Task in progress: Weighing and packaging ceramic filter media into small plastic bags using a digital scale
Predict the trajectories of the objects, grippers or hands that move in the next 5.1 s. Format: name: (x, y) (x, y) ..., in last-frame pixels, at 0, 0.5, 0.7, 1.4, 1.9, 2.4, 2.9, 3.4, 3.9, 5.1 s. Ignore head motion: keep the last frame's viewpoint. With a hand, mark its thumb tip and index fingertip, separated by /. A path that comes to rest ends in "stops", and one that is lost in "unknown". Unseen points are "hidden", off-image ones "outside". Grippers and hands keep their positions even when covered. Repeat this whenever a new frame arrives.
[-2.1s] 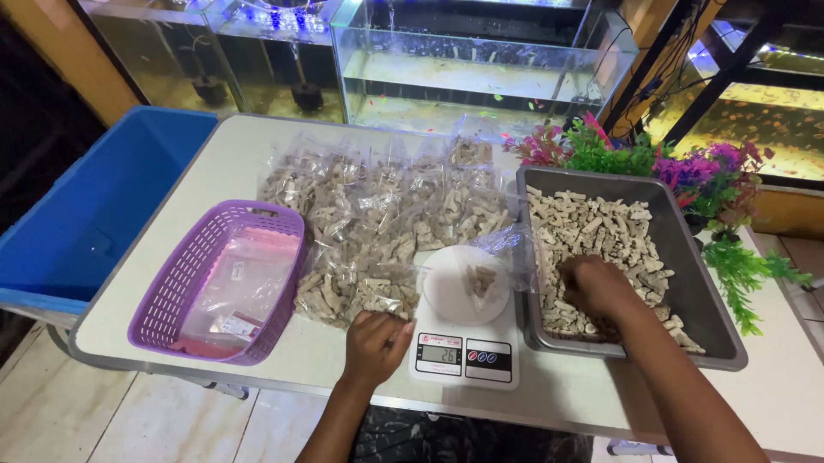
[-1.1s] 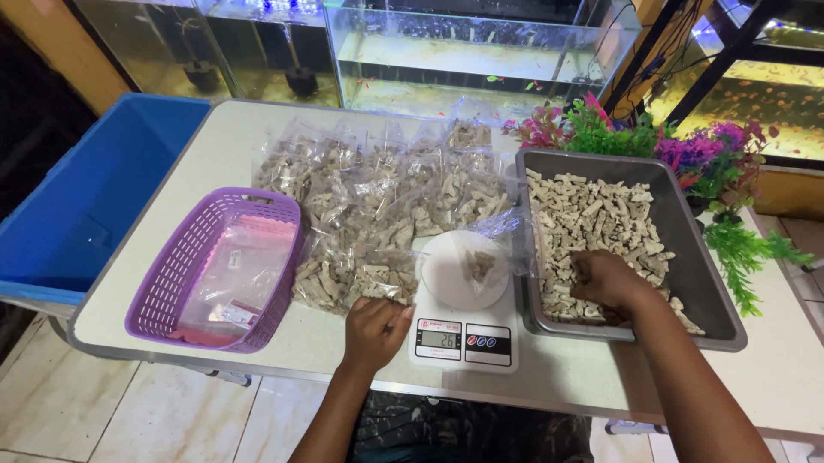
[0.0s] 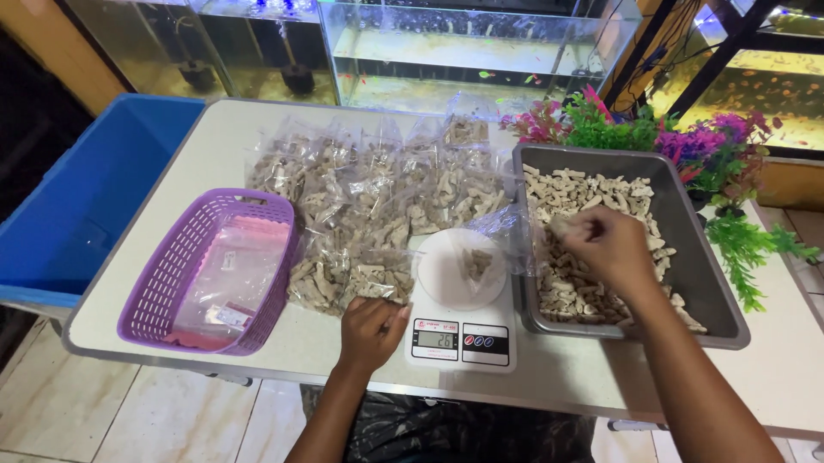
ceramic filter media piece: (563, 226) (467, 244) (467, 244) hidden hidden hidden hidden hidden hidden hidden
right hand: (560, 243)/(570, 224) (509, 228)/(512, 251) (507, 245)/(505, 249) (545, 253)/(538, 241) (534, 275)/(530, 261) (527, 265)/(513, 261) (556, 243)/(533, 244) (532, 258)/(549, 282) (542, 255)/(521, 255) (490, 242)/(463, 229)

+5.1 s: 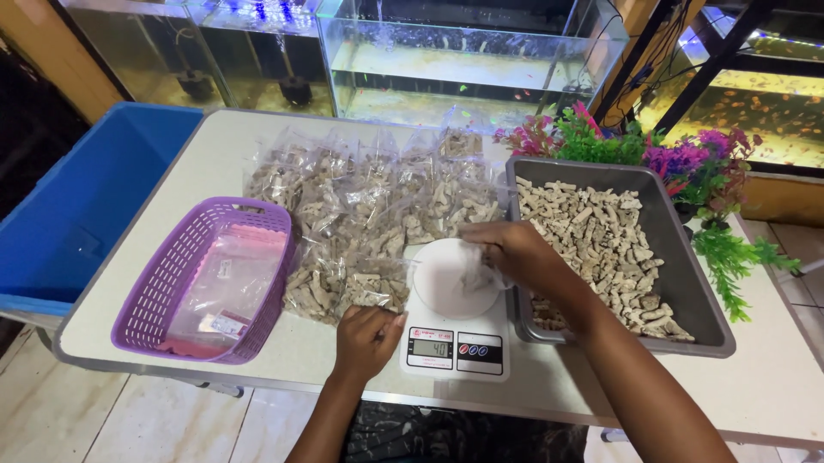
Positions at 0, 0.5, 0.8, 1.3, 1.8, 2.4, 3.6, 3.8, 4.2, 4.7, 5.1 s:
right hand: (484, 250)/(458, 237) (522, 273)/(495, 255) (533, 287)/(510, 270) (553, 250)/(539, 235) (570, 288)/(572, 263) (571, 297)/(571, 294) (592, 261)/(585, 245) (576, 244)/(577, 235) (553, 257)/(547, 243) (530, 257)/(525, 248) (515, 268)/(504, 252)

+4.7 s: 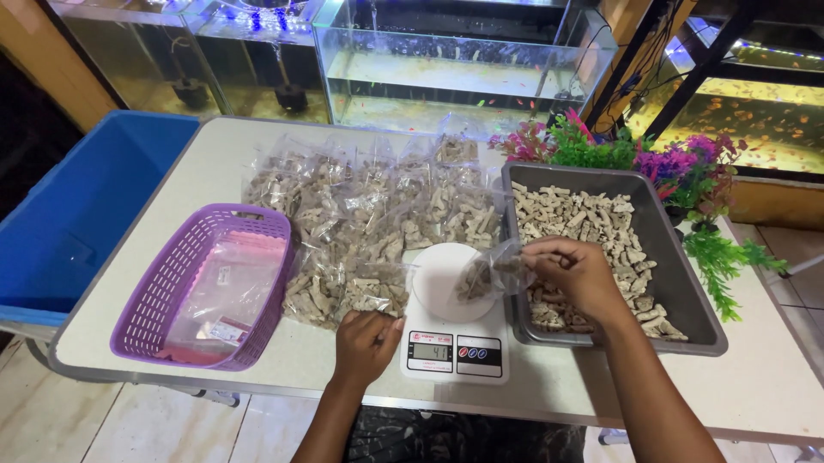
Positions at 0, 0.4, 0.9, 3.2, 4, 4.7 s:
clear plastic bag of ceramic media: (489, 274) (485, 275) (491, 274) (486, 278) (468, 279) (477, 288)
left hand: (399, 320)/(390, 338) (401, 320)/(391, 338) (400, 320)/(391, 339) outside/(509, 439) (454, 298)/(442, 232) (493, 325)/(466, 253)
right hand: (529, 261)/(524, 253) (514, 272)/(503, 257) (534, 261)/(516, 244) (516, 282)/(512, 267) (475, 257)/(465, 245) (520, 277)/(505, 264)

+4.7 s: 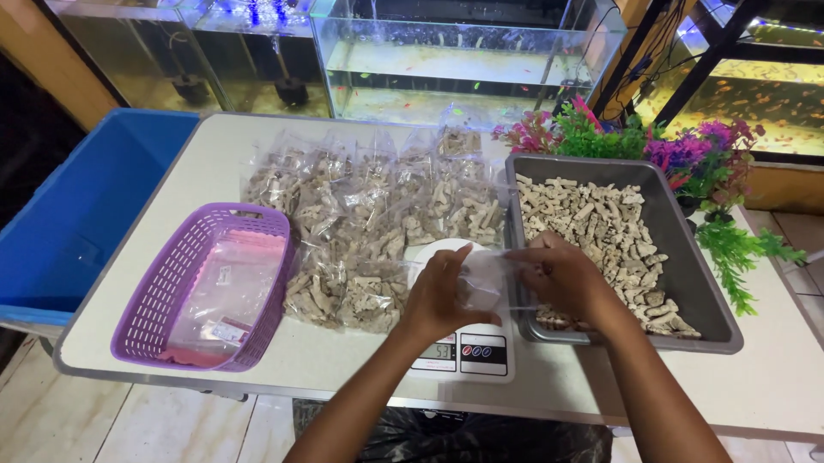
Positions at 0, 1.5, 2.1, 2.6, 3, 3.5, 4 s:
clear plastic bag of ceramic media: (482, 283) (465, 273) (469, 284) stops
left hand: (499, 321)/(470, 248) (441, 304)/(460, 222) (437, 290)/(452, 241) (467, 312)/(467, 273) (467, 309)/(461, 298) (460, 330)/(438, 298) (406, 314)/(390, 299)
right hand: (526, 271)/(510, 259) (491, 265)/(481, 251) (508, 306)/(492, 288) (491, 299)/(485, 287) (495, 294)/(491, 276) (554, 263)/(560, 244) (605, 263)/(616, 242)

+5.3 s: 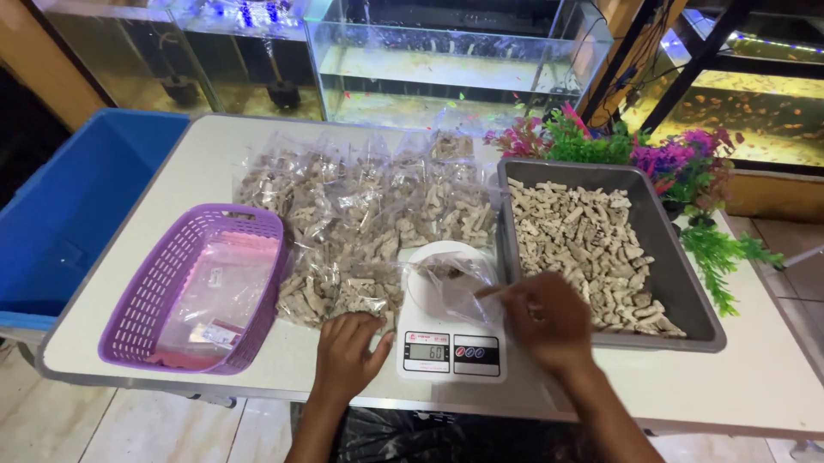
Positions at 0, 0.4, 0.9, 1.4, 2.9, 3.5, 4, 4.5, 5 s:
right hand: (503, 282)/(481, 294) (488, 248)/(483, 251) (619, 296)/(620, 283) (628, 309)/(629, 296) (602, 295)/(615, 294) (596, 290)/(603, 291) (461, 297)/(470, 292) (514, 251)/(503, 290) (568, 275)/(571, 266)

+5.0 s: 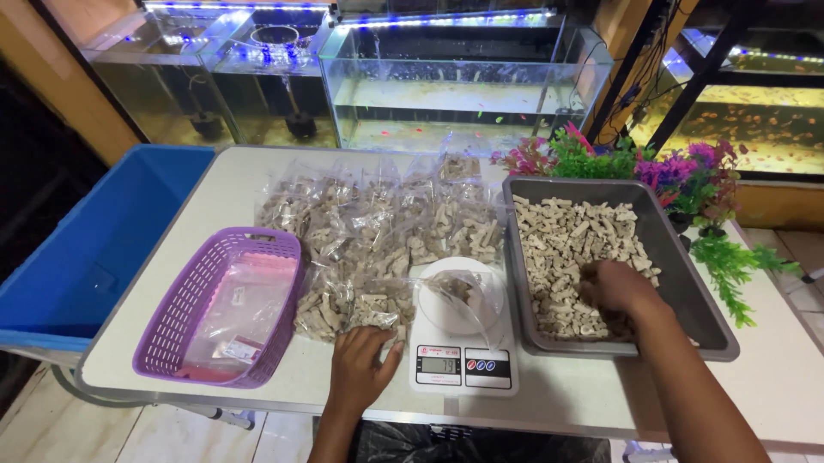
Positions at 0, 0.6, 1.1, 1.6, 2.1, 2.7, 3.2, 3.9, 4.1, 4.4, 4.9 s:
right hand: (578, 289)/(582, 280) (582, 277)/(580, 258) (554, 326)/(552, 313) (486, 301)/(480, 298) (594, 316)/(597, 317) (587, 300)/(586, 292) (566, 258)/(562, 233) (572, 267)/(579, 252) (568, 268)/(578, 234) (565, 268)/(576, 248) (582, 234)/(613, 211)

